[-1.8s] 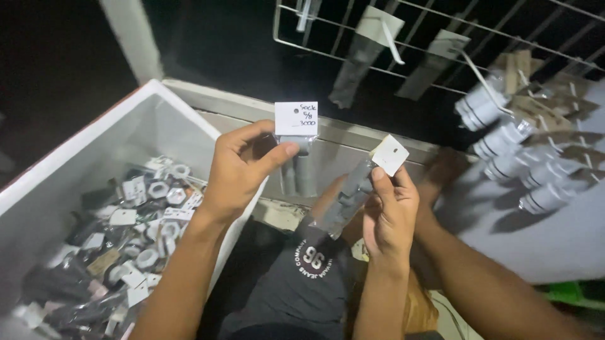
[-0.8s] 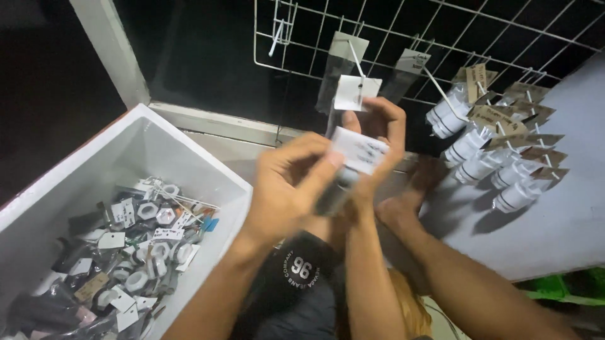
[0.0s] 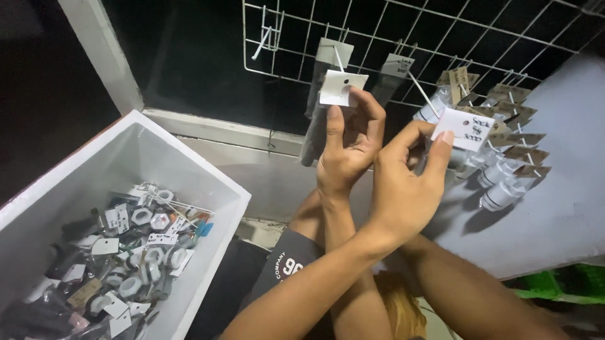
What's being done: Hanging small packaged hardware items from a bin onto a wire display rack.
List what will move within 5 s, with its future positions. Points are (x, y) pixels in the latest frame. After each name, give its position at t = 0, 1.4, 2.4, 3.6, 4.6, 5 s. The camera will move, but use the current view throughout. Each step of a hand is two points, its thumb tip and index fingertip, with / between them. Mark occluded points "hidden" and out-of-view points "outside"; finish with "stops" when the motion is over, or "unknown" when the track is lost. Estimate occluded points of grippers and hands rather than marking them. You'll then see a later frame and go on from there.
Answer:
grey fittings packet with handwritten 'Sock 5/8' card: (459, 144) (447, 135) (427, 129) (333, 86) (403, 112) (382, 91)
grey fittings packet with plain white card: (328, 115) (332, 110) (330, 110) (294, 109) (323, 79) (318, 76)
left hand: (447, 142)/(448, 145) (440, 127)/(442, 131) (437, 135)/(413, 104) outside (353, 113)/(352, 63) (336, 112)/(335, 68)
right hand: (332, 112)/(354, 92) (332, 101)/(355, 78) (320, 112)/(354, 82) outside/(164, 303) (394, 117)/(412, 89) (362, 106)/(381, 79)

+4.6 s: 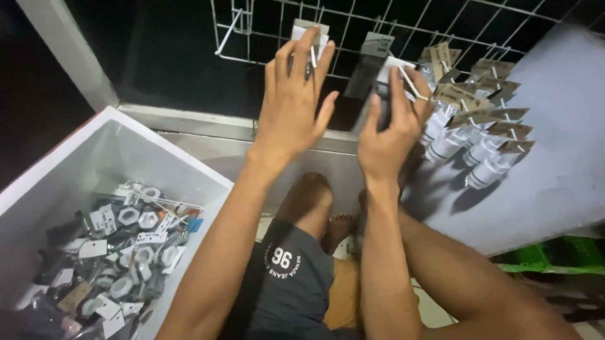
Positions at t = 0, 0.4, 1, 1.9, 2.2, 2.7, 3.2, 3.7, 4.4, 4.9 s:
grey fittings packet with handwritten 'Sock 5/8' card: (382, 92) (362, 72) hidden hidden hidden hidden hidden (352, 78) stops
grey fittings packet with wide creased white card: hidden hidden hidden hidden hidden (98, 281) (98, 249) (157, 202) (248, 157) (244, 159)
grey fittings packet with white card and pink sticker: hidden hidden hidden hidden hidden outside (139, 269) (224, 185) (288, 188) (301, 189)
left hand: (334, 95)/(330, 42) (317, 95)/(314, 49) (78, 234)/(78, 221) (80, 277)/(80, 283) (52, 337)/outside (97, 285)/(99, 268) (102, 231)/(105, 214) (123, 197)/(139, 165) (249, 186)/(246, 179) (245, 189)/(243, 179)
right hand: (373, 98)/(390, 67) (344, 89)/(361, 60) (187, 194)/(183, 174) outside outside outside (139, 292)/(135, 267) (245, 201)/(258, 189) (296, 212)/(312, 170) (322, 173)/(322, 178)

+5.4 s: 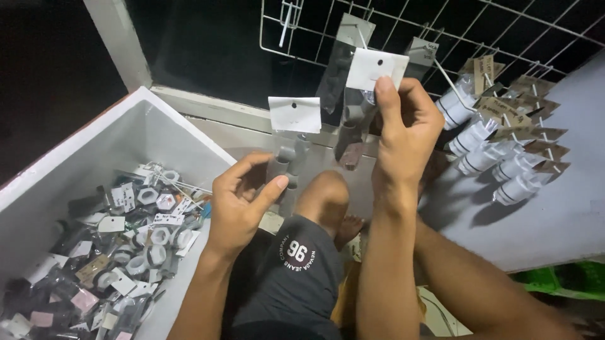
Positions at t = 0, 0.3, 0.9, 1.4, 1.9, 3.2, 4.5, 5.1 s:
grey fittings packet with wide creased white card: (290, 149) (299, 141) (353, 113) (332, 156) (289, 190) (359, 111) (355, 84) (345, 70)
grey fittings packet with white card and pink sticker: (364, 106) (357, 111) (354, 61) (354, 61) (350, 79) (353, 39) hidden hidden
left hand: (289, 180)/(288, 168) (298, 177)/(297, 161) (347, 148)/(341, 125) (333, 141)/(331, 135) (290, 176)/(290, 180) (367, 91)/(354, 71) (362, 106)/(368, 46) (339, 141)/(347, 84)
right hand: (383, 77)/(373, 96) (378, 82)/(371, 103) (408, 69)/(404, 57) (383, 99)/(371, 99) (360, 38)/(356, 32) (393, 88)/(406, 54) (384, 80)/(385, 51) (351, 90)/(361, 45)

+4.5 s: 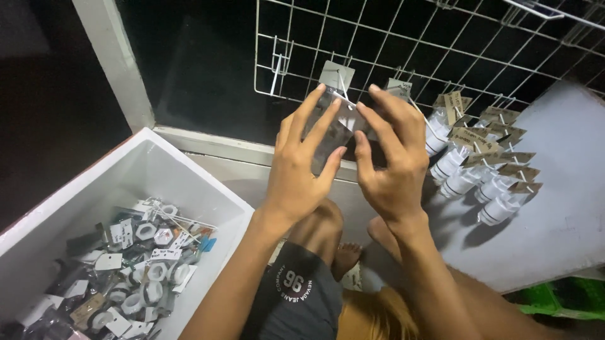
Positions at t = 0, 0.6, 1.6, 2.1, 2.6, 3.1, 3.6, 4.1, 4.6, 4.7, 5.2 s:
grey fittings packet with wide creased white card: (335, 130) (329, 118) (317, 108) (261, 155) stops
grey fittings packet with pink price label: hidden hidden hidden hidden hidden hidden hidden hidden (115, 286) (118, 269) (132, 263)
grey fittings packet with pink label and bent card: outside outside outside outside outside outside (116, 322) (121, 300) (135, 269) (141, 256) (178, 232)
left hand: (344, 148)/(343, 100) (329, 177)/(332, 128) (303, 201)/(300, 157) (110, 247)/(111, 228) (95, 269)/(105, 252) (105, 274)/(122, 247) (96, 308)/(101, 295) outside (97, 298)/(105, 285) (103, 281)/(109, 267) (109, 280)/(111, 260)
right hand: (359, 126)/(357, 105) (335, 133)/(341, 97) (319, 127)/(323, 87) (225, 224)/(213, 196) outside outside (142, 313)/(149, 306) (147, 301)/(153, 288) (170, 292)/(172, 259) (178, 279)/(180, 248) (220, 259)/(222, 229)

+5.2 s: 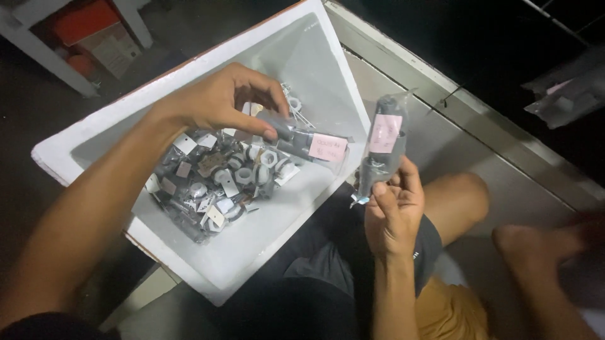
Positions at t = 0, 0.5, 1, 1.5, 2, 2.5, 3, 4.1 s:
grey fittings packet with pink price label: (295, 138) (298, 148) (299, 149) (296, 149) (292, 152) (313, 136) (572, 159) outside
grey fittings packet with pink label and bent card: (383, 147) (387, 151) (390, 152) (391, 156) (415, 165) (468, 193) (581, 252) outside
left hand: (270, 143)/(279, 123) (269, 151)/(283, 129) (269, 152)/(284, 132) (264, 151)/(282, 131) (268, 161)/(280, 137) (289, 137)/(307, 117) (533, 133)/(533, 121) outside
right hand: (378, 189)/(392, 155) (380, 191)/(395, 158) (378, 192)/(396, 160) (376, 198)/(403, 161) (382, 198)/(411, 157) (431, 206)/(461, 175) (535, 253)/(585, 227) outside

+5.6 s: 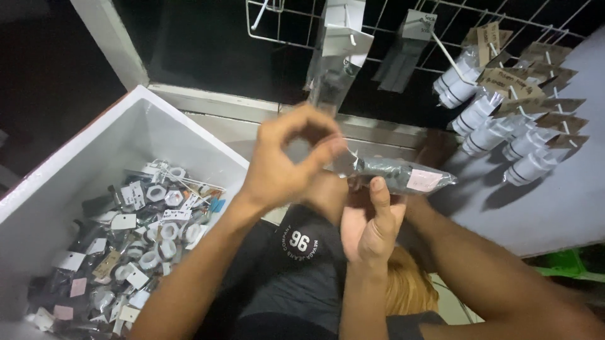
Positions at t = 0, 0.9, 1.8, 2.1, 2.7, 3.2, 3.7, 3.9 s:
grey fittings packet with pink label and bent card: (397, 176) (351, 109) (349, 110) (341, 101) (342, 88) (342, 59) (328, 73) (328, 73)
left hand: (343, 150)/(340, 140) (352, 58)/(357, 38) (356, 49)/(369, 43) (341, 36)/(353, 35) (358, 47)/(362, 34) (351, 26)/(364, 6) (229, 143)/(234, 94) (121, 207)/(127, 171)
right hand: (374, 185)/(389, 161) (351, 178)/(376, 150) (336, 174)/(358, 148) (336, 174)/(358, 147) (338, 170)/(358, 144) (347, 165)/(365, 142) (331, 169)/(348, 145) (294, 170)/(304, 150)

